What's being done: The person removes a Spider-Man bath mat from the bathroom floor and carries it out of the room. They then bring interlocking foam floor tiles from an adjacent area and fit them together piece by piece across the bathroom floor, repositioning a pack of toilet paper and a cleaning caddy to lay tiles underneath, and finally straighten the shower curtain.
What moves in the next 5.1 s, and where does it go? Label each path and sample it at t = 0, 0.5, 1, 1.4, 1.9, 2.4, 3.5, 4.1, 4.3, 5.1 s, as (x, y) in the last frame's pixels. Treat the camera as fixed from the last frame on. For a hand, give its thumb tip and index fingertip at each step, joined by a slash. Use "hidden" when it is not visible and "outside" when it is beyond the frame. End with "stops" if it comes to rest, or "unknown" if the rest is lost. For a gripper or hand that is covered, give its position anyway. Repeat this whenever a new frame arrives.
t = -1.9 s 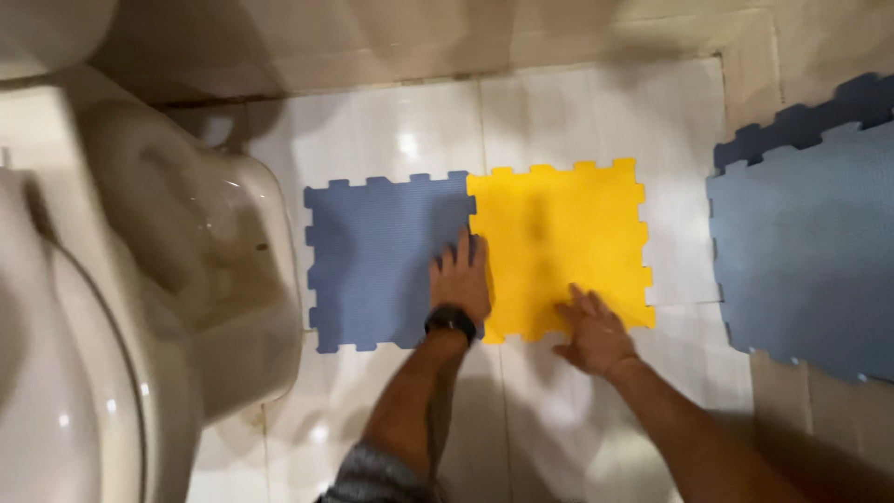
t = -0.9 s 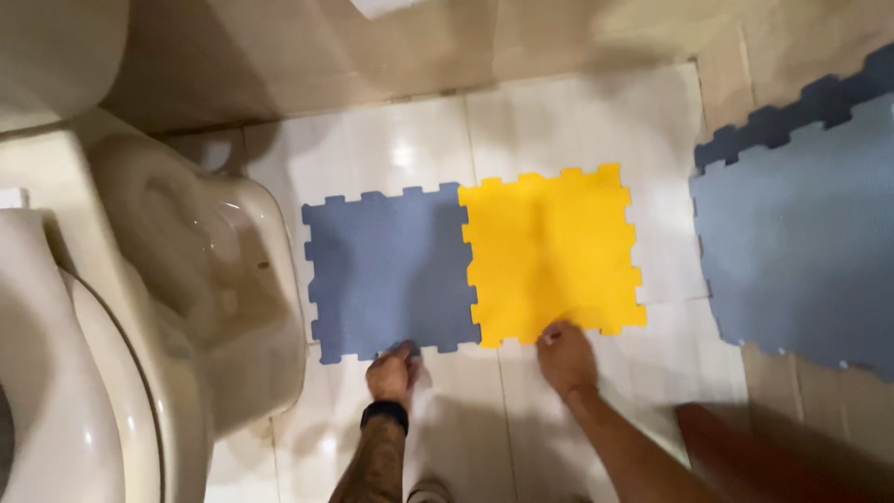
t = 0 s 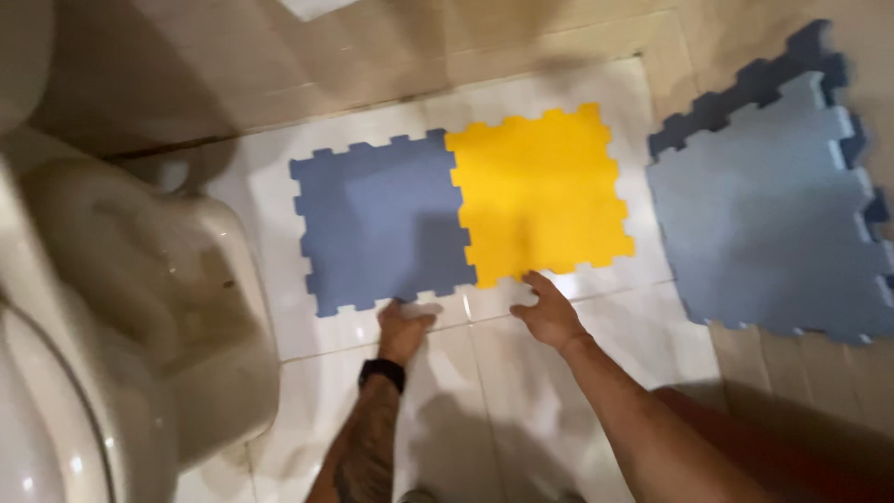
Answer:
dark blue foam tile: (383, 224) (308, 236) (308, 236) (308, 236) (308, 236) (308, 236) (308, 236) (377, 206) (384, 181) (389, 182)
yellow foam tile: (539, 196) (585, 184) (585, 184) (585, 184) (585, 184) (585, 184) (585, 184) (523, 179) (528, 151) (597, 144)
light blue foam tile: (761, 217) (741, 201) (714, 223) (498, 259) (410, 379) (419, 377) (409, 379) (417, 359) (419, 334) (421, 333)
dark blue foam tile: (761, 81) (761, 81) (761, 81) (761, 81) (761, 81) (761, 81) (761, 81) (761, 81) (761, 81) (722, 180)
left hand: (439, 306)/(423, 295) (526, 319)/(517, 304) (525, 316)/(514, 302) (398, 285)/(400, 297) (346, 383)/(323, 375) (356, 373)/(328, 369) (376, 390)/(345, 356) (385, 385)/(341, 394) (393, 367)/(348, 370) (546, 322)/(529, 293)
right hand: (507, 303)/(522, 267) (747, 262)/(798, 213) (751, 242)/(786, 233) (576, 264)/(594, 259) (469, 377)/(475, 372) (479, 376)/(487, 371) (476, 334)/(456, 298) (481, 375)/(490, 342) (483, 351)/(492, 317) (769, 229)/(812, 210)

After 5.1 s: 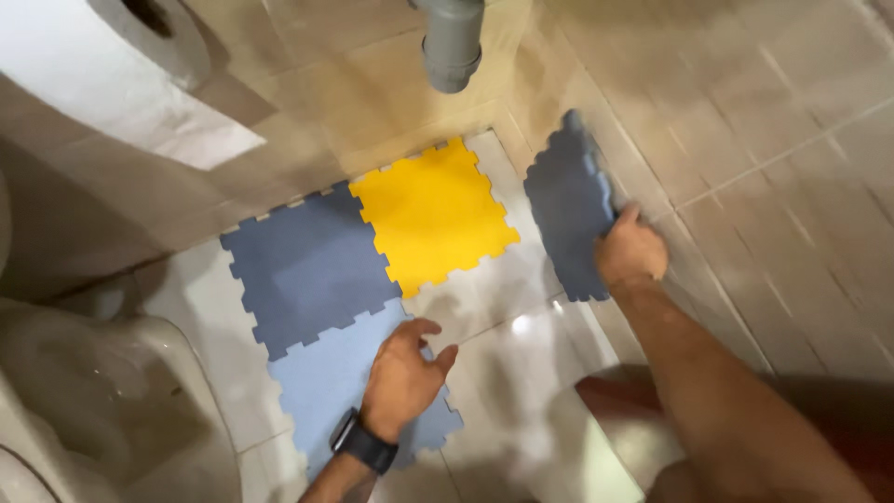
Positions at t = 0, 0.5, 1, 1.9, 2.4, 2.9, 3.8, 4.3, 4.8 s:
dark blue foam tile: (573, 210) (536, 258) (476, 343) (487, 333) stops
left hand: (450, 353)/(434, 333) (445, 337)/(417, 312) (445, 384)/(413, 346) (465, 402)/(448, 359) (458, 403)/(445, 356) (455, 426)/(436, 376) (450, 399)/(434, 351) (444, 360)/(436, 318) (443, 401)/(449, 345)
right hand: (606, 240)/(628, 220) (587, 274)/(596, 252) (531, 349)/(532, 329) (542, 334)/(559, 310) (467, 363)/(465, 318) (450, 323)/(453, 294) (523, 341)/(530, 296) (488, 374)/(477, 323) (496, 335)/(480, 281)

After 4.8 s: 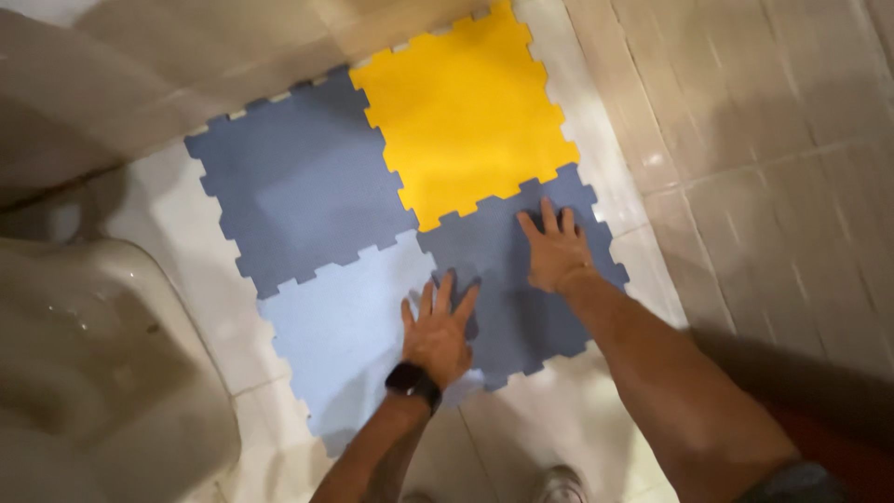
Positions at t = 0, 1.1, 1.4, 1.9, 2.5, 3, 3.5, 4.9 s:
dark blue foam tile: (300, 182) (300, 182) (300, 182) (300, 182) (340, 168) (327, 167) stops
yellow foam tile: (464, 117) (464, 117) (464, 117) (464, 117) (500, 103) (496, 110) stops
light blue foam tile: (360, 341) (360, 341) (360, 341) (368, 343) (410, 327) (395, 327) stops
dark blue foam tile: (522, 277) (522, 277) (522, 277) (527, 278) (566, 262) (570, 262) (553, 273) (553, 273)
left hand: (464, 351)/(475, 286) (437, 363)/(424, 320) (357, 358)/(323, 347) (317, 298)/(266, 285) (344, 295)/(323, 279) (464, 349)/(462, 334) (500, 369)/(501, 327) unknown
right hand: (534, 276)/(520, 207) (503, 335)/(494, 294) (481, 352)/(464, 318) (480, 345)/(478, 305) (519, 327)/(531, 280) (590, 321)/(627, 303) (549, 367)/(537, 322) unknown

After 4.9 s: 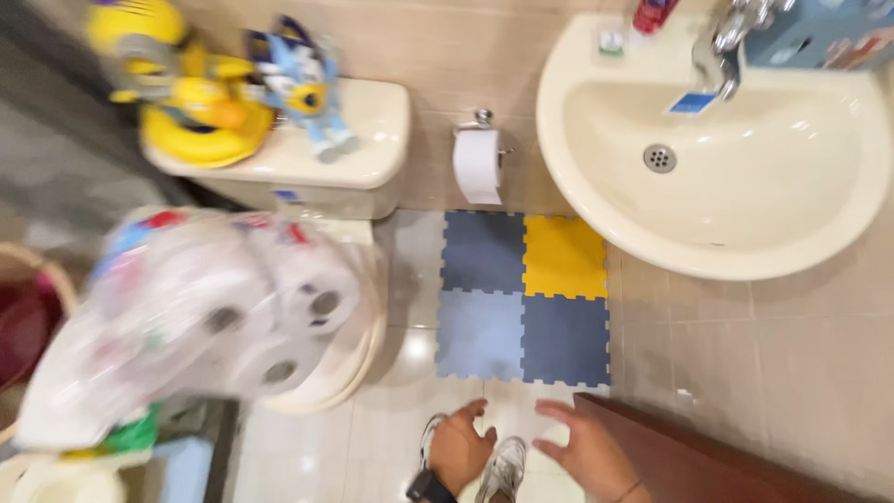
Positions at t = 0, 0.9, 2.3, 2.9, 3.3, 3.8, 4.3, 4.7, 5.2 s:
left hand: (492, 429)/(483, 399) outside outside outside outside outside outside outside outside
right hand: (535, 444)/(534, 405) outside outside outside outside outside outside outside outside

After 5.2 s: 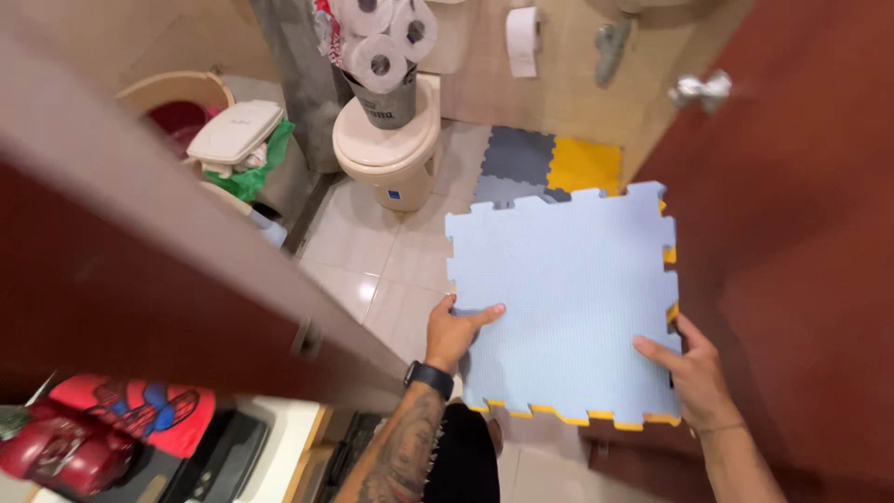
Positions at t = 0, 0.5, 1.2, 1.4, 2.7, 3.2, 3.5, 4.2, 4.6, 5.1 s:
light blue foam tile: (562, 307) (477, 204) (398, 169) (378, 212) (373, 240) (376, 243) (374, 246) (380, 253) (366, 254) (361, 289)
yellow and dark blue foam tiles: (573, 319) (500, 244) (457, 157) (448, 160) (374, 148) (377, 150) (384, 152) (398, 154) stops
left hand: (501, 309)/(480, 297) (419, 240)/(404, 248) (341, 236)/(350, 239) (326, 256)/(333, 257) (359, 253)/(353, 267) (361, 254)/(356, 268) (361, 256)/(352, 270) (369, 261)/(360, 275) (335, 269)/(329, 281) (339, 304)/(325, 329)
right hand: (638, 341)/(653, 311) (553, 180)/(548, 188) (444, 106)/(440, 119) (424, 96)/(422, 104) (372, 115)/(355, 81) (378, 114)/(376, 86) (391, 116)/(389, 102) (379, 106)/(372, 70) (383, 217)/(389, 216) (372, 261)/(368, 259)

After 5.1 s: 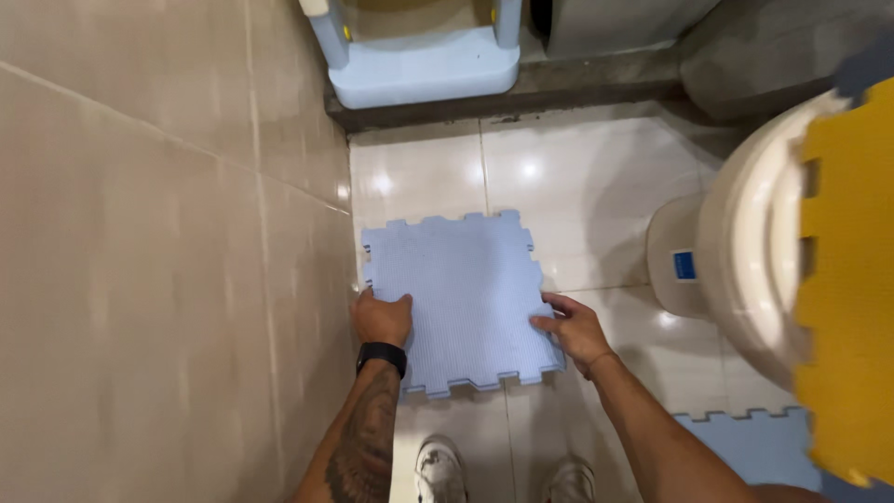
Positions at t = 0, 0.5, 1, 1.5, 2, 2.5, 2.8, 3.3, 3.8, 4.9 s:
light blue foam tile: (461, 303) (456, 296) (505, 280) (481, 286) (434, 272) (434, 272) (434, 272) (430, 274) (426, 249) (424, 250)
light blue foam tile: (464, 310) (453, 301) (394, 278) (365, 149) (474, 259) (580, 266) (586, 264) (573, 239) (592, 225) (578, 232)
left hand: (413, 283)/(364, 276) (376, 284)/(369, 284) (364, 269)/(367, 260) (324, 205)/(321, 190) (406, 262)/(395, 248) (525, 294)/(505, 259) (511, 314)/(513, 275) (473, 331)/(482, 294) (454, 305)/(463, 269) (511, 304)/(519, 272)
right hand: (520, 311)/(530, 285) (518, 297)/(526, 287) (567, 294)/(569, 282) (531, 292)/(543, 269) (540, 269)/(554, 253) (622, 293)/(666, 271) (608, 310)/(625, 314) (600, 288)/(602, 284) (610, 298)/(617, 286) (566, 309)/(582, 275)

